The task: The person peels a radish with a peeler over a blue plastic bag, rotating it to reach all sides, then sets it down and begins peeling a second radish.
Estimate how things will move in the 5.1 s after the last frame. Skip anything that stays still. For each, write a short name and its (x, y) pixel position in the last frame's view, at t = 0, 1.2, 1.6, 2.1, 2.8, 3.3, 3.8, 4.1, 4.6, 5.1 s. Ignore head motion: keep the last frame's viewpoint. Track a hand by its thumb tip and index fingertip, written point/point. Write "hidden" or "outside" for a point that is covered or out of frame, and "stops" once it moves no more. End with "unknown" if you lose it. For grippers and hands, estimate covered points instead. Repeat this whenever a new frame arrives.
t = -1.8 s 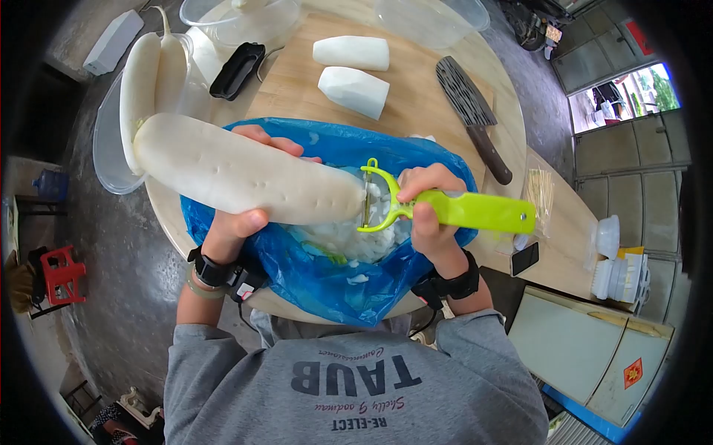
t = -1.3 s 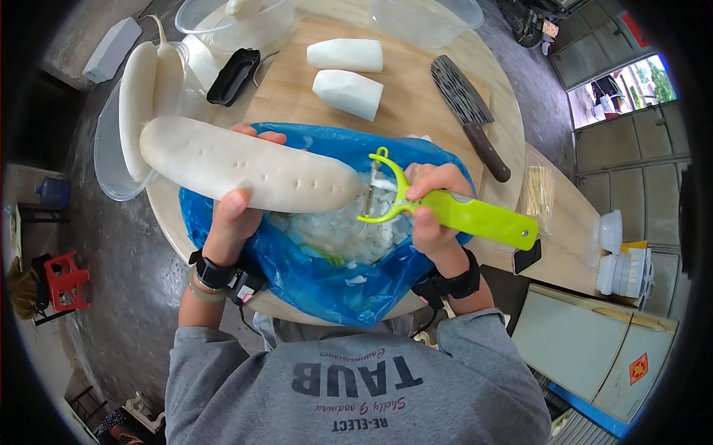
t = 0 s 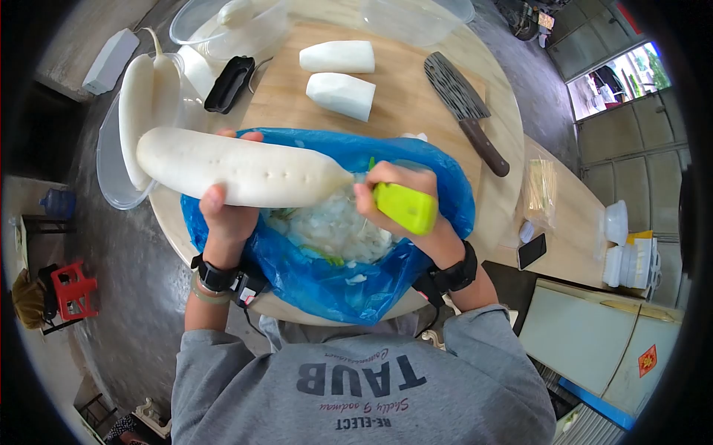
large white daikon radish: (243, 169) (245, 168) (244, 168) (255, 175) (269, 159) stops
lime green Y-shaped peeler: (399, 201) (411, 223) (440, 205) (448, 194) (439, 191) (428, 195) (399, 213) (406, 226) (436, 210) (400, 207)
left hand: (215, 189)/(234, 130) (243, 186)/(253, 132) (221, 182)/(245, 131) (193, 173)/(258, 136) (222, 137)/(275, 133) (245, 135)/(280, 135) (249, 135)/(280, 137) (250, 136)/(279, 137) (243, 135)/(277, 135) (253, 141)/(280, 139)
right hand: (359, 192)/(378, 192) (343, 223)/(368, 199) (399, 209)/(398, 184) (443, 212)/(401, 189) (402, 192)/(403, 182) (382, 193)/(395, 180) (348, 212)/(359, 197) (362, 206)/(370, 208) (385, 200)/(387, 195) (344, 221)/(354, 192)

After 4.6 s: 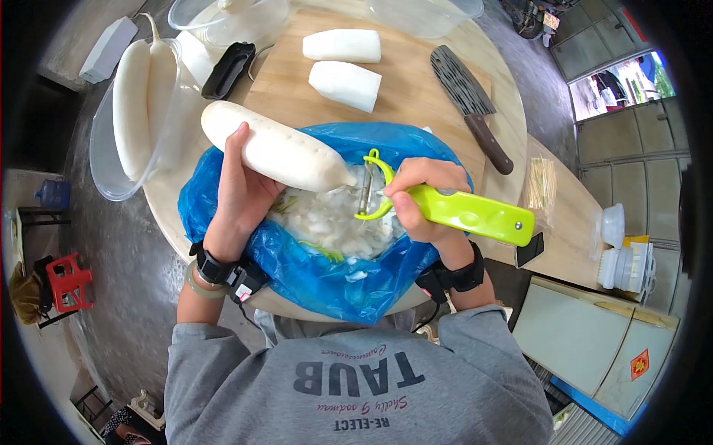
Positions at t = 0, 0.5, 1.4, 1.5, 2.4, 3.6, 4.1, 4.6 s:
lime green Y-shaped peeler: (444, 208) (407, 204) (427, 195) (417, 193) (424, 171) (421, 215) (427, 200) (438, 190)
right hand: (392, 196)/(394, 191) (349, 217)/(359, 187) (376, 189)/(380, 177) (366, 186)/(372, 175) (373, 174)/(383, 193) (358, 234)/(374, 194) (361, 212)/(375, 181) (372, 185)/(385, 187)

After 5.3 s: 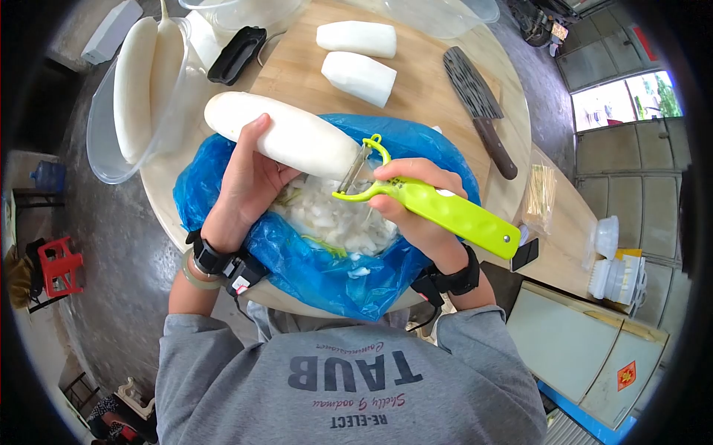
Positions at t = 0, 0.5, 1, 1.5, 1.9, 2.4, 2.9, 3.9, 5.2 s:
lime green Y-shaped peeler: (430, 202) (439, 201) (417, 229) (434, 241) (386, 240) (404, 255) (384, 242) (430, 216) (459, 202)
left hand: (264, 115)/(292, 117) (249, 112)/(284, 113) (256, 113)/(287, 116) (252, 112)/(283, 114) (254, 112)/(286, 114) (248, 112)/(280, 113) (246, 110)/(281, 113) (242, 113)/(280, 114) (259, 125)/(286, 122)
right hand: (365, 204)/(380, 175) (385, 188)/(392, 190) (358, 204)/(366, 192) (385, 211)/(392, 204) (348, 216)/(357, 208) (377, 224)/(380, 220) (356, 217)/(356, 209) (400, 179)/(403, 186) (398, 201)/(404, 199)

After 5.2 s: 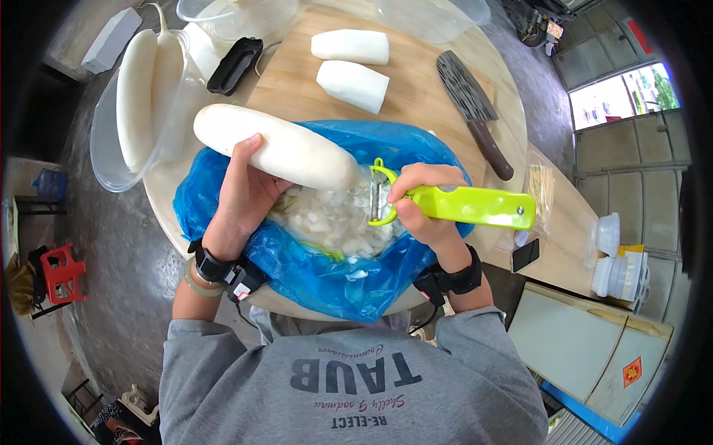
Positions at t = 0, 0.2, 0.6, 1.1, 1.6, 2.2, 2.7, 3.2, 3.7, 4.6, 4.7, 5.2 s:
large white daikon radish: (277, 147) (276, 148) (268, 152) (260, 153) (263, 157) (254, 162) (258, 165) (259, 170) (249, 170) (245, 171) (247, 166) (258, 167)
lime green Y-shaped peeler: (450, 204) (428, 208) (430, 220) (419, 224) (437, 214) (431, 209) (447, 213) (436, 219) (449, 210) (437, 195) (457, 182) (457, 182)
left hand: (256, 135)/(283, 131) (262, 138)/(288, 131) (260, 150)/(287, 127) (241, 151)/(271, 123) (258, 160)/(281, 129) (242, 177)/(258, 125) (258, 191)/(270, 129) (276, 207)/(276, 137) (268, 209)/(272, 138) (250, 207)/(250, 128) (255, 199)/(252, 125) (191, 164)/(263, 119)
right hand: (390, 204)/(397, 202) (369, 208)/(383, 188) (358, 229)/(378, 208) (375, 196)/(382, 196) (377, 217)/(381, 200) (377, 192)/(381, 197) (393, 214)/(389, 204) (373, 206)/(384, 207) (389, 207)/(392, 203) (383, 194)/(394, 199) (395, 180)/(402, 190) (417, 161)/(415, 142)

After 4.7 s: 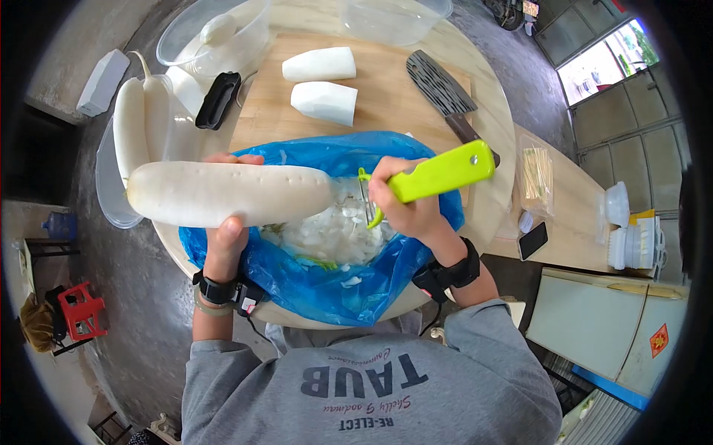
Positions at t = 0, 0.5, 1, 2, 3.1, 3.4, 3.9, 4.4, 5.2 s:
large white daikon radish: (231, 194) (243, 192) (248, 186) (239, 188) (241, 204) (264, 218) (253, 221) (255, 228) (433, 143)
lime green Y-shaped peeler: (428, 179) (423, 178) (396, 189) (391, 198) (380, 197) (352, 183) (316, 188) (308, 169) (271, 217)
left hand: (238, 221)/(233, 156) (183, 198)/(244, 149) (194, 188)/(251, 153) (219, 196)/(258, 157) (185, 220)/(257, 175) (200, 253)/(283, 191) (208, 276)/(274, 198) (260, 322)/(287, 175) (165, 303)/(184, 163)
right hand: (366, 187)/(376, 195) (380, 165)/(377, 148) (411, 201)/(360, 184) (370, 204)/(362, 200) (353, 200)/(354, 177) (349, 201)/(331, 167) (333, 220)/(320, 184) (318, 273)/(306, 194) (382, 221)/(372, 139)

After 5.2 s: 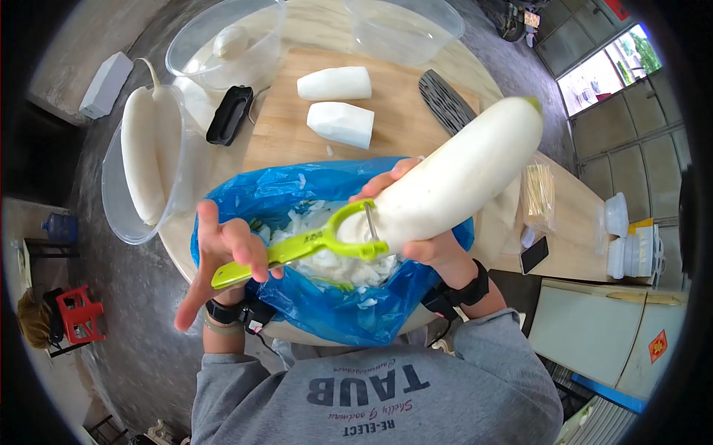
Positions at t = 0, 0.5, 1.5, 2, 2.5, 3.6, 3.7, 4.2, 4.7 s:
large white daikon radish: (455, 178) (444, 193) (425, 201) (440, 196) (433, 194) (418, 202) (426, 201) (434, 206) (433, 195)
lime green Y-shaped peeler: (297, 247) (264, 226) (252, 219) (268, 218) (259, 212) (251, 215) (258, 223) (264, 218) (253, 208)
left hand: (188, 331)/(206, 190) (159, 277)/(189, 171) (201, 224)/(194, 184) (202, 205)/(261, 196) (239, 201)/(239, 182) (246, 207)/(258, 171) (280, 215)/(282, 186) (299, 213)/(298, 201) (280, 195)/(284, 201)
right hand: (405, 252)/(396, 170) (406, 255)/(388, 175) (455, 260)/(398, 161) (464, 237)/(417, 150) (463, 223)/(412, 155) (429, 240)/(405, 161) (424, 241)/(405, 161) (408, 244)/(409, 166) (436, 230)/(416, 157)

